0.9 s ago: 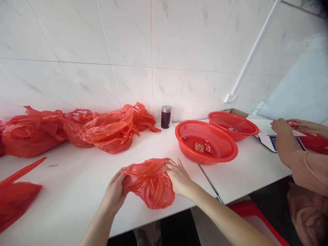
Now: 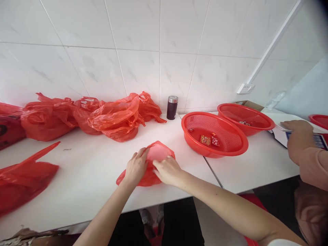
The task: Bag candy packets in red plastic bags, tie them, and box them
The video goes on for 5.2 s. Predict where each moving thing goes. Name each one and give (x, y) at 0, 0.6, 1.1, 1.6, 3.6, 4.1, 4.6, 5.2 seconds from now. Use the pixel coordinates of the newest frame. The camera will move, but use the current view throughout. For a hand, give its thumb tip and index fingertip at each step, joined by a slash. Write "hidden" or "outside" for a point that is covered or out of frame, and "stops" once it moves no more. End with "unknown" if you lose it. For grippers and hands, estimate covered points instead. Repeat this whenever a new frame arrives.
red plastic bag: (150, 166) (159, 159) (164, 163) (171, 179) hidden hidden (164, 161) (156, 165)
red and yellow candy packet: (206, 140) (206, 140) (203, 139) (201, 139) (159, 167) stops
small wrapped candies: (191, 130) (191, 130) (191, 130) (191, 130) (191, 140) (198, 143) (195, 124) (143, 164)
left hand: (143, 159)/(149, 148) (140, 162)/(144, 155) (139, 154)/(137, 147) (149, 171)/(146, 165) unknown
right hand: (155, 171)/(155, 167) (167, 166)/(157, 157) (179, 144)/(174, 133) (199, 145)/(200, 135) (191, 147)/(187, 138) (201, 151)/(196, 146) (192, 135)/(193, 133) (190, 154)/(186, 157)

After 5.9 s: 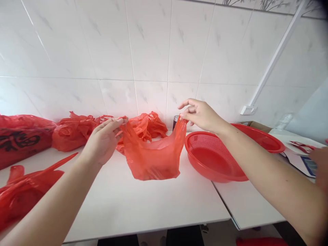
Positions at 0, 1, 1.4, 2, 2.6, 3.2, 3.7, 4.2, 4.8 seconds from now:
red plastic bag: (154, 156) (137, 172) (142, 167) (150, 181) (149, 172) (150, 171) stops
left hand: (123, 119)/(124, 123) (129, 135)/(132, 143) (147, 140)/(145, 152) (143, 159)/(147, 159) (130, 169)/(136, 167) (139, 164)/(140, 163) (138, 164)/(141, 164) (138, 165)/(140, 165) (131, 168)/(132, 173)
right hand: (181, 117)/(178, 113) (152, 168)/(151, 166) (152, 145)/(148, 139) (150, 145)/(143, 147) (164, 147)/(165, 154) (157, 155)/(159, 156) (159, 154)/(160, 156) (160, 156)/(161, 157) (168, 150)/(169, 153)

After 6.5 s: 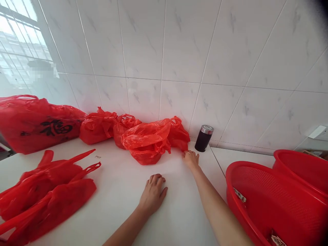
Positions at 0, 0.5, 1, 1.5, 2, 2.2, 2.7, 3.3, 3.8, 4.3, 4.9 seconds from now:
red plastic bag: (180, 142) (181, 197) (165, 218) outside outside (186, 244) outside outside outside (205, 216) (217, 211)
pair of red candy packets: (239, 195) (239, 195) (239, 195) (239, 195) (239, 195) (239, 195) (239, 195) hidden hidden hidden (255, 160)
left hand: (164, 189)/(166, 184) (170, 187)/(173, 185) (134, 200)/(135, 196) outside/(155, 235) (169, 245)/(174, 229) (143, 197)/(146, 194) (159, 216)/(162, 197) (141, 201)/(153, 183) (145, 204)/(143, 196) (157, 212)/(158, 187) (173, 226)/(165, 186)
right hand: (183, 154)/(182, 155) (197, 209)/(197, 205) (214, 221)/(211, 218) (174, 240)/(168, 237) outside outside (205, 242)/(202, 243) (243, 210)/(222, 180) (258, 234)/(225, 191) unknown

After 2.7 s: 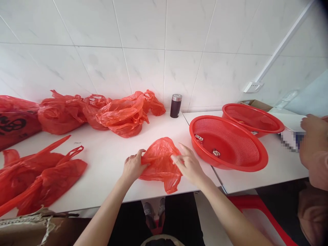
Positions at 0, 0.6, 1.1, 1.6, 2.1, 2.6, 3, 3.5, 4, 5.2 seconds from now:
red plastic bag: (162, 163) (159, 156) (166, 153) (169, 145) (174, 138) (167, 143) (166, 144) (172, 145) (170, 150) (161, 149)
pair of red candy packets: (199, 138) hidden hidden hidden (204, 111) (167, 150) (166, 153) stops
small red and white wrapped candies: (216, 153) (216, 153) (216, 153) (216, 153) (216, 153) (216, 153) (216, 153) (207, 149) (211, 123) (156, 160)
left hand: (146, 164)/(146, 153) (127, 154)/(134, 142) (131, 155)/(127, 150) (140, 155)/(139, 143) (151, 157)/(144, 141) (153, 163)/(146, 145) (152, 168)/(146, 149) (148, 162)/(135, 147) (145, 167)/(138, 160) (140, 163)/(134, 151)
right hand: (174, 162)/(173, 165) (192, 138)/(181, 127) (200, 148)/(185, 133) unknown

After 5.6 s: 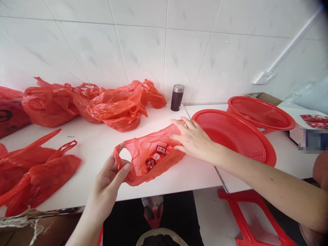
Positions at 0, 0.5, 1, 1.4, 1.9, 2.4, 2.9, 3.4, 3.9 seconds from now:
red plastic bag: (153, 154) (148, 151) (138, 148) (141, 163) (141, 149) (142, 167) (135, 158) (138, 153) (135, 155)
left hand: (131, 163)/(123, 145) (88, 107)/(92, 116) (103, 88)/(116, 92) (138, 112)/(139, 129) (132, 137)/(138, 138) (132, 140)/(138, 134) (113, 156)/(122, 155) (121, 145)/(125, 146) (120, 143)/(119, 143)
right hand: (176, 146)/(172, 141) (184, 101)/(186, 94) (138, 103)/(131, 96) (140, 118)/(141, 116) (139, 120)/(136, 121) (142, 126)/(145, 129) (153, 131)/(152, 132) (150, 132)/(149, 133) (142, 140)/(146, 145)

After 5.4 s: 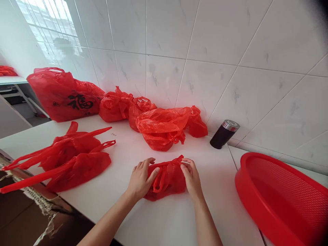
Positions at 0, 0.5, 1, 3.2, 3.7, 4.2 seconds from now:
red plastic bag: (166, 180) (162, 184) (161, 199) (99, 157) (97, 161) (97, 161)
left hand: (156, 167)/(156, 163) (155, 173)/(162, 165) (155, 195)/(166, 189) (110, 176)/(115, 166) (172, 194)/(173, 179) (177, 182)/(176, 171)
right hand: (182, 164)/(181, 161) (170, 168)/(170, 169) (165, 171)/(171, 166) unknown

